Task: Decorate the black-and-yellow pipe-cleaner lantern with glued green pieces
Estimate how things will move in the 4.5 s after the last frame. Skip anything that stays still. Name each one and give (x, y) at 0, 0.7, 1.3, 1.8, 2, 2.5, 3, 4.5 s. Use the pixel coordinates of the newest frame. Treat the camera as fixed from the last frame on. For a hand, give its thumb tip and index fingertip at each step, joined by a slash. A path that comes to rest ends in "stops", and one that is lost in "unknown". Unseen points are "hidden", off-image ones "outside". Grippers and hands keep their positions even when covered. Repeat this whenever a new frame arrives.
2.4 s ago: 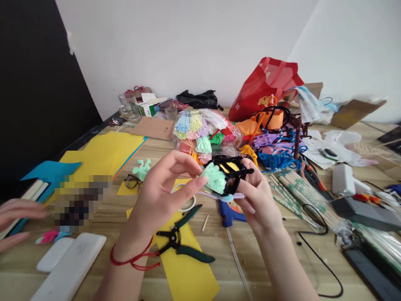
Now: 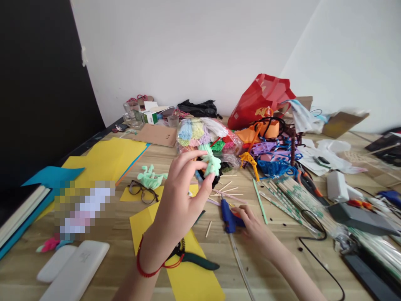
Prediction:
blue hot glue gun: (230, 218) (262, 189) (284, 191) (278, 189) (276, 188) stops
left hand: (211, 174)/(211, 175) (211, 173)/(211, 174) (209, 172)/(211, 172) (211, 173)/(214, 174) stops
right hand: (247, 232)/(231, 212) (253, 197)/(253, 187) (290, 202)/(271, 168) (272, 190)/(256, 167) (271, 190)/(256, 167) (270, 188)/(255, 168) (269, 187)/(248, 172) (264, 188)/(248, 171)

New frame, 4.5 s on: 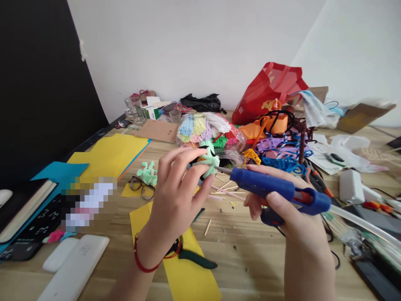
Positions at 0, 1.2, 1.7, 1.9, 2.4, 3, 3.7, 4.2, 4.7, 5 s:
black-and-yellow pipe-cleaner lantern with green pieces: (206, 163) (209, 160) (206, 163) (207, 165) (221, 178) (223, 178) (224, 179) (224, 179) (224, 182) (225, 182)
blue hot glue gun: (277, 191) (282, 190) (261, 183) (231, 200) (236, 215) stops
left hand: (209, 174)/(213, 174) (208, 174)/(215, 174) (209, 173)/(210, 173) (209, 173)/(208, 175) (217, 183)/(218, 185) (217, 184)/(220, 184) (216, 184)/(219, 184) (216, 183)/(219, 186) (222, 190)/(227, 192) (223, 190)/(229, 194)
right hand: (265, 192)/(248, 171) (270, 187)/(254, 168) (242, 187)/(245, 164) (234, 207)/(224, 185) (232, 197)/(237, 163) (222, 199)/(224, 166) (225, 198)/(224, 171) (223, 201)/(231, 163) (235, 189)/(233, 179) (234, 189)/(235, 178)

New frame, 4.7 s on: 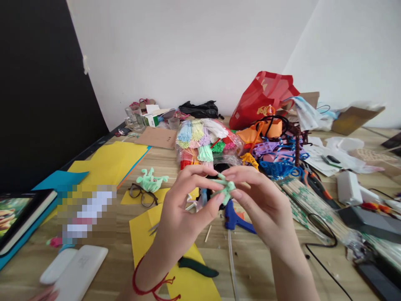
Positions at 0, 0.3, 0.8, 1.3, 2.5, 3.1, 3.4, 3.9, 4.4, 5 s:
left hand: (218, 195)/(222, 196) (219, 195)/(224, 198) (215, 195)/(228, 194) (217, 194)/(228, 185) (223, 199)/(236, 193) (224, 197)/(235, 193) (221, 194)/(228, 189) (230, 197)/(231, 192) (230, 197)/(230, 190) (224, 196)/(224, 193)
right hand: (230, 193)/(227, 184) (230, 193)/(229, 182) (234, 188)/(233, 180) (232, 185)/(231, 177) (236, 189)/(234, 179) (236, 188)/(234, 179) (235, 185)/(234, 176) (232, 191)/(236, 174) (251, 176)/(234, 173) (254, 173)/(251, 171)

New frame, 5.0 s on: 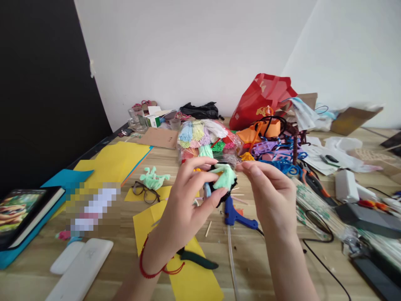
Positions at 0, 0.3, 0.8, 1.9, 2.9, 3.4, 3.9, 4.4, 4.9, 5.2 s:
black-and-yellow pipe-cleaner lantern with green pieces: (221, 180) (220, 179) (182, 180) (185, 187) (185, 193) (194, 194) stops
left hand: (221, 187)/(222, 185) (219, 186)/(219, 183) (186, 178)/(183, 183) (184, 185)/(182, 191) (192, 194)/(188, 196) (239, 204)/(251, 201) (231, 199)/(246, 201) (230, 204)/(243, 207) (203, 178)/(204, 189) (201, 182)/(199, 193)
right hand: (249, 167)/(247, 165) (242, 175)/(244, 174) (256, 165)/(259, 176) (252, 169)/(250, 171) (243, 215)/(242, 219) (246, 186)/(274, 260) (237, 196)/(267, 261) (237, 199)/(265, 260) (240, 199)/(241, 211) (241, 223)/(230, 208)

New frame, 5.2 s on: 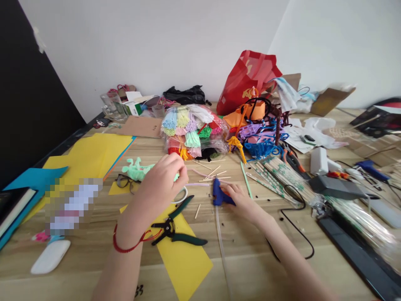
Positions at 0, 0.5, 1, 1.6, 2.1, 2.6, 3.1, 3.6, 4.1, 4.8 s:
blue hot glue gun: (221, 196) (248, 201) (253, 197) (282, 189) (243, 199) (240, 200) stops
long pink pipe cleaner: (197, 185) (197, 185) (197, 185) (242, 192) (227, 197) (195, 198) (204, 184) (197, 179) (189, 168) (195, 146)
left hand: (184, 168)/(183, 179) (189, 185)/(189, 193) (223, 186)/(224, 169) (238, 198)/(246, 213) (230, 201)/(231, 216) (197, 199)/(193, 216) (198, 189)/(202, 198) (178, 185)/(210, 172) (189, 174)/(197, 165) (153, 156)/(154, 162)
right hand: (228, 203)/(218, 191) (254, 208)/(247, 197) (258, 212)/(253, 194) (278, 203)/(274, 183) (239, 210)/(234, 188) (247, 193)/(249, 180) (220, 187)/(226, 181) (237, 187)/(250, 179) (230, 167)/(225, 168) (241, 148)/(239, 149)

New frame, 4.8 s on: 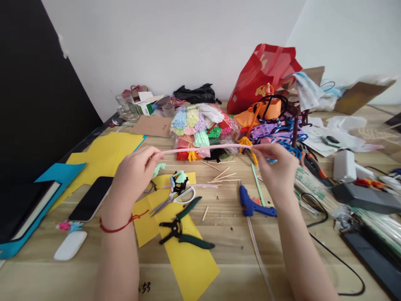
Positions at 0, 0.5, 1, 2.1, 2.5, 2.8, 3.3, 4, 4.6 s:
black-and-yellow pipe-cleaner lantern with green pieces: (179, 182) (179, 182) (185, 170) (175, 161) (169, 158) (171, 155) (210, 157) (224, 161) (226, 163)
short wooden stick: (205, 213) (205, 213) (205, 213) (205, 213) (205, 214) (224, 209) (221, 176) (217, 178) (221, 179)
left hand: (162, 156)/(163, 162) (183, 188)/(189, 164) (185, 173)/(184, 160) (196, 174)/(186, 149) (195, 171)/(183, 148) (196, 170)/(187, 150) (213, 176)/(208, 147) (218, 177)/(221, 151) (213, 179)/(220, 153)
right hand: (254, 150)/(251, 150) (223, 173)/(223, 172) (207, 196)/(203, 189) (211, 220)/(203, 214) (195, 209)/(193, 204) (233, 211)/(225, 210) (238, 185)/(229, 181) (240, 190)/(225, 183) (236, 185)/(226, 178)

